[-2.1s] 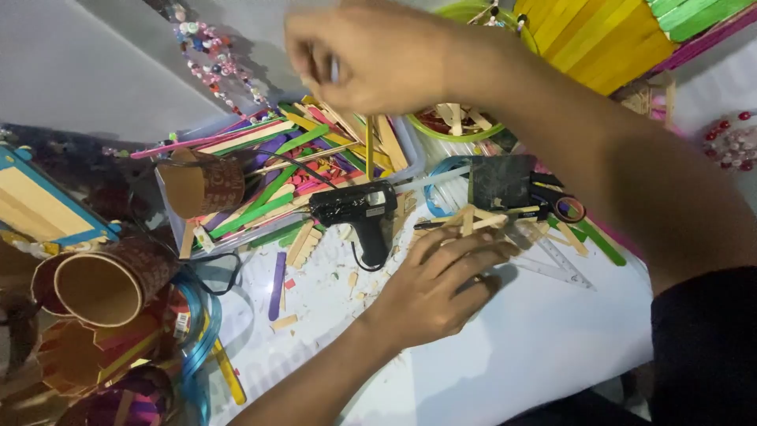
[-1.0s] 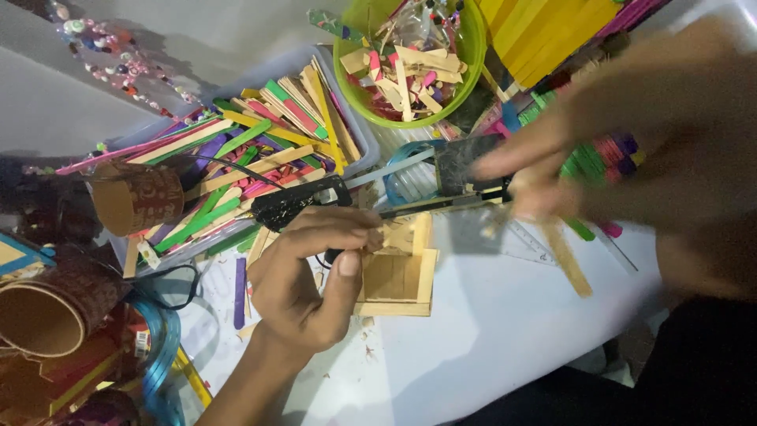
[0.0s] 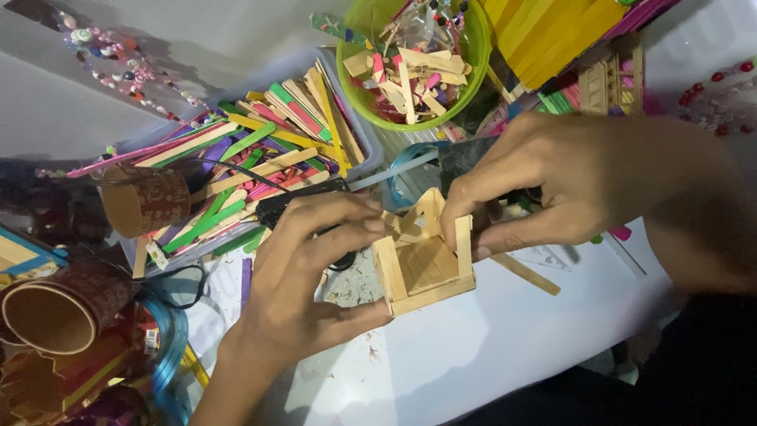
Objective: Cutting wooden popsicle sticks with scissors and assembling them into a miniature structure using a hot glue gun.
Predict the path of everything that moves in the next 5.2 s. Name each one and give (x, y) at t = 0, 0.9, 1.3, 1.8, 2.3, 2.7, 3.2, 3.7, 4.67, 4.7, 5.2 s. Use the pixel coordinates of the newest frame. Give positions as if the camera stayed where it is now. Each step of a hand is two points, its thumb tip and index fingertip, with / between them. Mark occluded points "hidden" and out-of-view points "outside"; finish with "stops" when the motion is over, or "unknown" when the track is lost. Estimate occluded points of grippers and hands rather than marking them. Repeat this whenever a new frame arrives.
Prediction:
miniature popsicle-stick structure: (423, 260) (409, 246) (414, 248) (413, 235) (416, 233) (419, 248) (402, 256) (387, 269) stops
plain wooden popsicle stick: (518, 270) (510, 275) (497, 260) (500, 243) (495, 241) (502, 199) (476, 260) (324, 228) (334, 250) (337, 250) (320, 232)
black scissors with orange-ringed handles: (525, 187) (525, 187) (525, 187) (525, 187) (525, 187) (525, 187) (521, 181) (516, 175) (666, 168) (656, 168) (413, 230)
left hand: (397, 305)/(371, 231) (389, 286)/(356, 232) (393, 291)/(358, 233) (393, 267)/(362, 228) (398, 268)/(365, 225) (374, 270)/(397, 246) (418, 314)/(410, 273) (321, 253)/(338, 230) (321, 272)/(336, 244) (323, 271)/(336, 244) (311, 254)/(331, 216)
right hand: (478, 256)/(449, 254) (484, 268)/(437, 213) (466, 246)/(427, 200) (465, 209)/(410, 159) (462, 196)/(408, 159) (484, 164)/(475, 144) (493, 220)/(479, 213) (512, 177)/(584, 188) (624, 238)/(583, 168) (622, 245)/(581, 167) (424, 298)/(394, 177)

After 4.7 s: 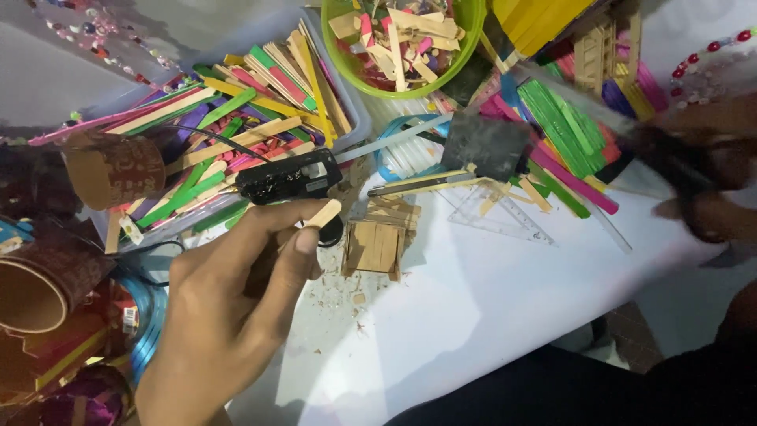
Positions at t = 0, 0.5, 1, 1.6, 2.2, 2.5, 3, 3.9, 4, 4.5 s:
plain wooden popsicle stick: (318, 219) (299, 197) (320, 189) (330, 193) (334, 189) (336, 186) (336, 191) stops
black scissors with orange-ringed handles: (645, 140) (395, 198) (378, 215) (377, 214) (376, 209) (376, 207) (374, 208) (371, 209) stops
left hand: (303, 241)/(318, 213) (289, 220)/(310, 181) (305, 212)/(322, 180) (313, 217)/(327, 179) (319, 212)/(331, 173) (321, 212)/(332, 172) (320, 215)/(332, 176) stops
right hand: (608, 217)/(571, 138) (409, 270)/(378, 142) (418, 297)/(371, 174) (416, 290)/(368, 172) (416, 292)/(371, 169) (414, 288)/(374, 170) (410, 293)/(370, 177) stops

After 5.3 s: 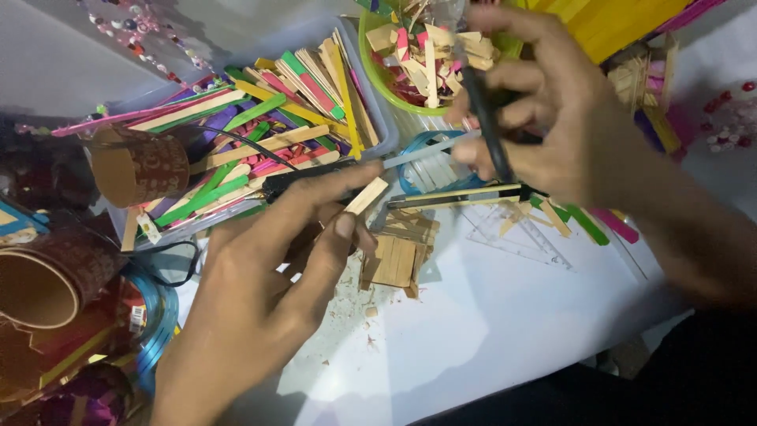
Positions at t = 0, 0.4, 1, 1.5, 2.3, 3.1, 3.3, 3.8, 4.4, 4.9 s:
plain wooden popsicle stick: (361, 201) (371, 217) (388, 230) (396, 240) hidden (371, 191) (373, 199) (306, 185) (432, 234) (439, 220)
black scissors with orange-ringed handles: (475, 95) (498, 248) (455, 261) stops
black sandpaper piece: (512, 153) (512, 153) (509, 161) (517, 155) (408, 206) (413, 199) (420, 196) (466, 163) (513, 130) (513, 130)
left hand: (345, 220)/(373, 175) (345, 239)/(361, 216) (373, 254)/(376, 237) (371, 261)/(394, 229) (386, 226)/(374, 238) (385, 218)/(377, 224) (369, 215)/(371, 206) (296, 201)/(296, 179) (415, 250)/(391, 213) (404, 297)/(402, 285)
right hand: (459, 153)/(471, 28) (556, 237)/(544, 260) (498, 196)/(491, 145) (504, 177)/(498, 141) (470, 199)/(417, 193) (461, 188)/(420, 184) (484, 198)/(441, 183) (479, 203)/(441, 174) (441, 266)/(441, 267) (462, 254)/(465, 226)

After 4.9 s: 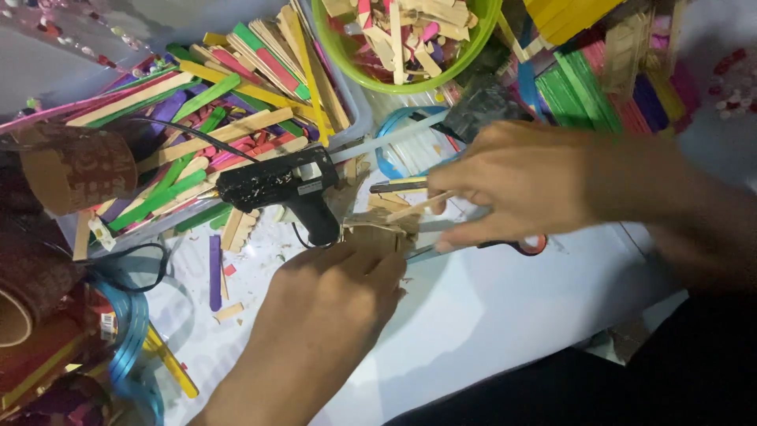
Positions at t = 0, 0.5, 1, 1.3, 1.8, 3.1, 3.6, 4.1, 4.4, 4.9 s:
miniature popsicle-stick structure: (374, 240) (379, 241) (383, 226) (348, 183) (361, 206) (371, 203) stops
plain wooden popsicle stick: (420, 207) (471, 193) (502, 198) (502, 184) (421, 237) (395, 229) stops
left hand: (386, 291)/(381, 281) (357, 293)/(359, 267) (405, 297)/(313, 173) (414, 298)/(270, 132) (362, 266)/(348, 146) (382, 274)/(364, 148) (360, 260)/(364, 152) (363, 255)/(363, 151) (361, 255)/(361, 152) (363, 256)/(359, 157)
right hand: (445, 244)/(449, 212) (486, 240)/(456, 189) (466, 225)/(448, 216) (440, 205)/(433, 196) (462, 241)/(459, 235) (431, 228)/(418, 196) (432, 233)/(418, 199) (429, 230)/(423, 200) (430, 230)/(423, 206) (424, 232)/(423, 209)

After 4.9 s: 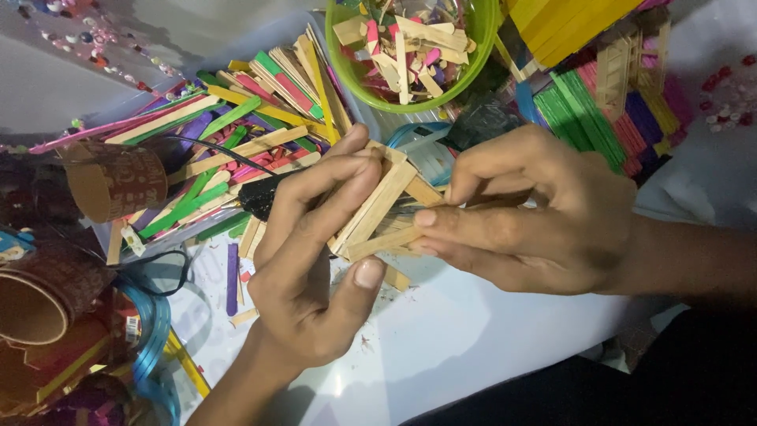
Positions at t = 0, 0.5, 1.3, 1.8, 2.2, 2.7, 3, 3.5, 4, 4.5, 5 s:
miniature popsicle-stick structure: (377, 212) (374, 210) (354, 208) (370, 212) (379, 211) (381, 208) (385, 198) (388, 184) (391, 186) (281, 193) (390, 201)
plain wooden popsicle stick: (395, 239) (390, 237) (391, 234) (417, 231) (426, 229) (440, 233) (421, 242) (408, 226) (408, 227) (350, 226) (436, 244)
dark pencil: hidden hidden hidden hidden hidden hidden hidden hidden hidden (453, 191) (456, 175)
left hand: (370, 259)/(366, 173) (357, 253)/(360, 173) (326, 251)/(328, 171) (350, 261)/(356, 185) (372, 267)/(375, 192) (386, 271)/(393, 196) (394, 267)/(367, 170) (391, 237)/(360, 158) (386, 236)/(370, 167) (264, 257)/(233, 164) (383, 246)/(370, 175)
right hand: (426, 240)/(424, 218) (425, 242)/(418, 215) (436, 243)/(438, 221) (427, 231)/(438, 193) (436, 236)/(413, 170) (431, 249)/(426, 185) (438, 244)/(440, 175) (428, 225)/(420, 164) (425, 227)/(418, 170) (537, 64)/(503, 90) (455, 193)/(449, 185)

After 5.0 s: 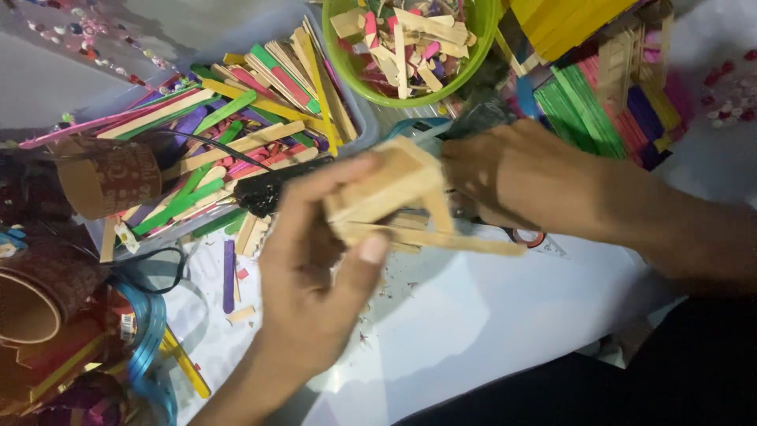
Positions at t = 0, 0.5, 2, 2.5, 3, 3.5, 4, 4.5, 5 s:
miniature popsicle-stick structure: (388, 195) (414, 225) (372, 202) (416, 211) (424, 217) stops
plain wooden popsicle stick: (435, 239) (449, 280) (418, 255) (469, 272) (464, 274) (456, 271) stops
dark pencil: (455, 169) (457, 156) hidden (587, 203) (459, 255) (454, 255) stops
left hand: (381, 241)/(368, 169) (401, 263)/(408, 200) (358, 238)/(364, 178) (419, 250)/(426, 196) (432, 257)/(436, 204) stops
right hand: (453, 188)/(448, 180) (450, 167)/(449, 134) unknown

